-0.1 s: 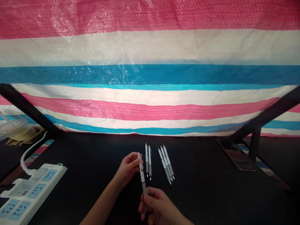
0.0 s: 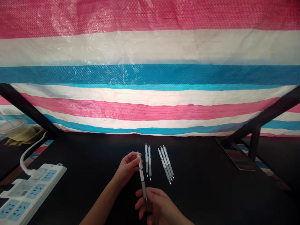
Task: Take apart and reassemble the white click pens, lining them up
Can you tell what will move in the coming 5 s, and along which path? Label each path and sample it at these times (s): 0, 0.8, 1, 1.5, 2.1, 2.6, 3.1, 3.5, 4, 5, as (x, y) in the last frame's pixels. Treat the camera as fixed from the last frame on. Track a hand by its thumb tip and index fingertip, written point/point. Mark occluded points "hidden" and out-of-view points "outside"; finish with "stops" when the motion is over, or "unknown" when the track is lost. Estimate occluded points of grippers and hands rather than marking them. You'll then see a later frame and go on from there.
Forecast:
left hand: (141, 158)/(141, 156) (140, 157)/(140, 155) (140, 157)/(140, 155) (140, 157)/(140, 154) (131, 150)/(132, 148) (129, 149)/(130, 147) (141, 158)/(140, 156) (140, 158)/(140, 155) (139, 157)/(139, 153) (142, 158)/(143, 154)
right hand: (145, 188)/(140, 196) (146, 190)/(141, 192) (147, 190)/(141, 192) (143, 193)/(149, 197) (143, 202)/(149, 198) (144, 203)/(150, 198) (145, 195)/(151, 195) (146, 189)/(147, 196) (148, 182)/(144, 194) (146, 186)/(143, 198)

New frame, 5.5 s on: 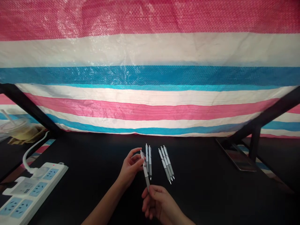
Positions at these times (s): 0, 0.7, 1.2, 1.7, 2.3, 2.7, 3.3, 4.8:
white click pen with gray grip: (145, 172) (145, 175) (145, 175) (144, 175) (143, 174) (141, 164) (144, 159) (146, 161)
left hand: (144, 159)/(142, 149) (143, 157)/(141, 152) (143, 158)/(140, 152) (142, 158)/(140, 152) (141, 157)/(138, 152) (142, 150)/(140, 144) (149, 181)/(153, 164) (138, 160)/(139, 157)
right hand: (148, 183)/(143, 196) (155, 175)/(139, 184) (155, 175)/(139, 186) (155, 175)/(139, 185) (155, 175)/(140, 187) (152, 180)/(143, 204) (146, 194)/(145, 218) (162, 176)/(166, 185)

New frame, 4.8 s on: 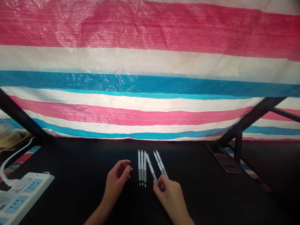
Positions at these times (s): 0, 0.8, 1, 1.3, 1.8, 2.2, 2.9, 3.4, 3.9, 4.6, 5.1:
white click pen with gray grip: (152, 170) (135, 184) (133, 185) (134, 186) (135, 185) (134, 185) (135, 185) (132, 181) (133, 182) stops
left hand: (131, 166)/(132, 163) (134, 169)/(134, 171) (132, 167)/(132, 169) (132, 167)/(133, 168) (133, 166)/(133, 168) (132, 166)/(133, 168) (130, 163)/(130, 166) (123, 158)/(125, 158) (124, 159)/(126, 160) (132, 168)/(133, 168) (132, 167)/(132, 168)
right hand: (155, 181)/(159, 190) (135, 202)/(135, 210) (138, 196)/(136, 206) (138, 195)/(135, 201) (140, 195)/(135, 203) (139, 196)/(137, 204) (137, 202)/(142, 206) (136, 206)/(142, 207) (137, 207)/(142, 206) (140, 193)/(134, 202) (140, 192)/(137, 203)

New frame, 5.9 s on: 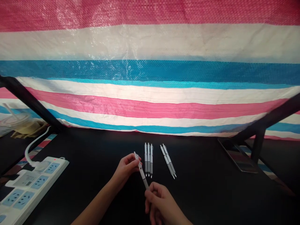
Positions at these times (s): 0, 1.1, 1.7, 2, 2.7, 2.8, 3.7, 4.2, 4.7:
white click pen with gray grip: (142, 174) (143, 177) (142, 175) (142, 175) (141, 172) (140, 170) (144, 159) stops
left hand: (140, 159)/(141, 159) (144, 160)/(143, 154) (141, 158)/(139, 151) (142, 158)/(139, 152) (139, 156)/(137, 150) (139, 155)/(137, 149) (141, 164)/(140, 157) (142, 167)/(141, 162) (137, 161)/(137, 156)
right hand: (145, 186)/(145, 195) (152, 178)/(140, 187) (152, 179)/(139, 188) (152, 182)/(140, 188) (151, 184)/(140, 189) (151, 187)/(141, 191) (169, 171)/(171, 173) (174, 171)/(176, 175) (173, 166)/(173, 174)

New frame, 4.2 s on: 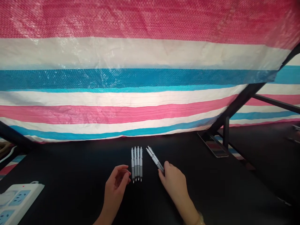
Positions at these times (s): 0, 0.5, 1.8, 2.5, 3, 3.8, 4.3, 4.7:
white click pen with gray grip: (156, 162) (153, 161) (129, 183) (128, 181) (127, 182) (127, 184) (124, 182) (124, 182)
left hand: (129, 172)/(128, 168) (123, 168)/(124, 162) (123, 167)/(122, 172) (122, 165)/(124, 168) (121, 166)/(122, 170) (119, 164)/(121, 169) (111, 160)/(113, 163) (112, 160)/(114, 164)
right hand: (161, 169)/(164, 172) (158, 165)/(160, 172) (132, 196)/(139, 199) (136, 188)/(133, 196) (135, 191)/(132, 199) (133, 198)/(139, 199) (134, 202)/(140, 198) (135, 200)/(141, 197)

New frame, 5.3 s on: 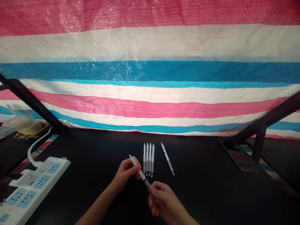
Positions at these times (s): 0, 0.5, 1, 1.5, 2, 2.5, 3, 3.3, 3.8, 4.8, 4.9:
white click pen with gray grip: (142, 174) (141, 176) (142, 177) (141, 176) (142, 177) (141, 176) (140, 176) (139, 174) (139, 172) (141, 157) (142, 158)
left hand: (140, 165)/(140, 168) (140, 167)/(140, 170) (141, 170)/(141, 172) (140, 168)/(141, 171) (141, 169)/(142, 172) (141, 165)/(138, 153) (140, 162)/(138, 152) (139, 161)/(137, 151) (138, 160)/(135, 149) (144, 149)/(142, 140) (144, 150)/(141, 141)
right hand: (149, 184)/(152, 192) (147, 187)/(145, 192) (147, 186)/(146, 194) (146, 186)/(144, 193) (147, 187)/(145, 201) (148, 185)/(139, 191) (149, 185)/(139, 192) (149, 185)/(139, 192) (149, 185)/(139, 192) (149, 192)/(146, 201) (151, 186)/(150, 195)

